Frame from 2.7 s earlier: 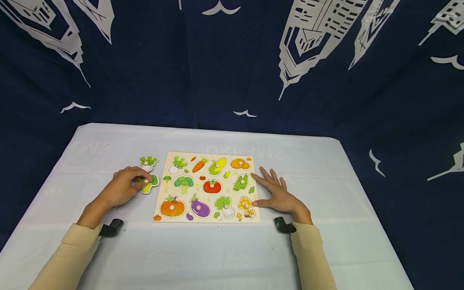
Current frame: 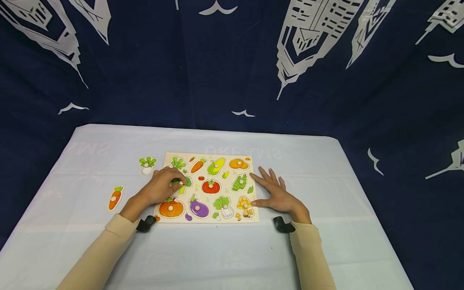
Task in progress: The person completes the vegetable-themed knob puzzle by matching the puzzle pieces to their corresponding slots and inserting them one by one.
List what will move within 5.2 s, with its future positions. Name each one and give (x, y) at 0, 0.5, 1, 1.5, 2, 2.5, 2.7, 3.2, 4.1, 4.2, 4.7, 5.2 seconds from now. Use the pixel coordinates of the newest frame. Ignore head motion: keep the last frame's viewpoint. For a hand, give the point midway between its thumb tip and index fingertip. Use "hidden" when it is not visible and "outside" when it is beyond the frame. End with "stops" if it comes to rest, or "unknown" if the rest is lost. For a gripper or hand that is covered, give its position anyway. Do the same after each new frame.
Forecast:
orange carrot puzzle piece: (115, 198) (115, 198) (115, 198) (115, 198) (115, 198) (115, 198) (114, 199) (114, 198) (124, 193) (127, 191) (145, 184) (160, 177)
left hand: (189, 185) (186, 184) (166, 183) (146, 185) (134, 193) (126, 198) (125, 199) (120, 202) (129, 198) (134, 195) (152, 188) (166, 181)

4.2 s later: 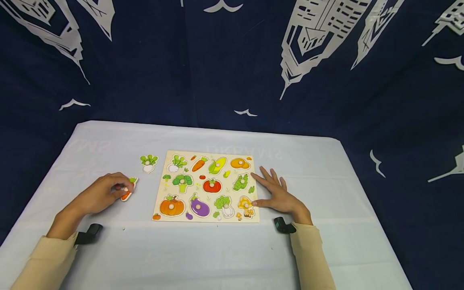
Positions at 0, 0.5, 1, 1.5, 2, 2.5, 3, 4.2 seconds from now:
orange carrot puzzle piece: (128, 189) (147, 182) (161, 176) (174, 170) (185, 167) (197, 166) stops
left hand: (135, 193) (153, 186) (167, 179) (180, 172) (190, 169) (200, 168) (204, 166) (173, 152)

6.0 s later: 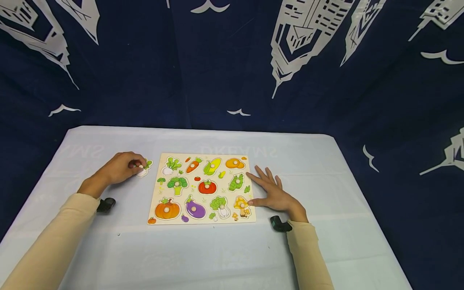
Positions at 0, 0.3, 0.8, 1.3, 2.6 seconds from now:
white radish puzzle piece: (144, 167) (145, 166) (154, 166) (167, 165) (172, 167)
left hand: (149, 169) (151, 167) (160, 165) (172, 166) (177, 168)

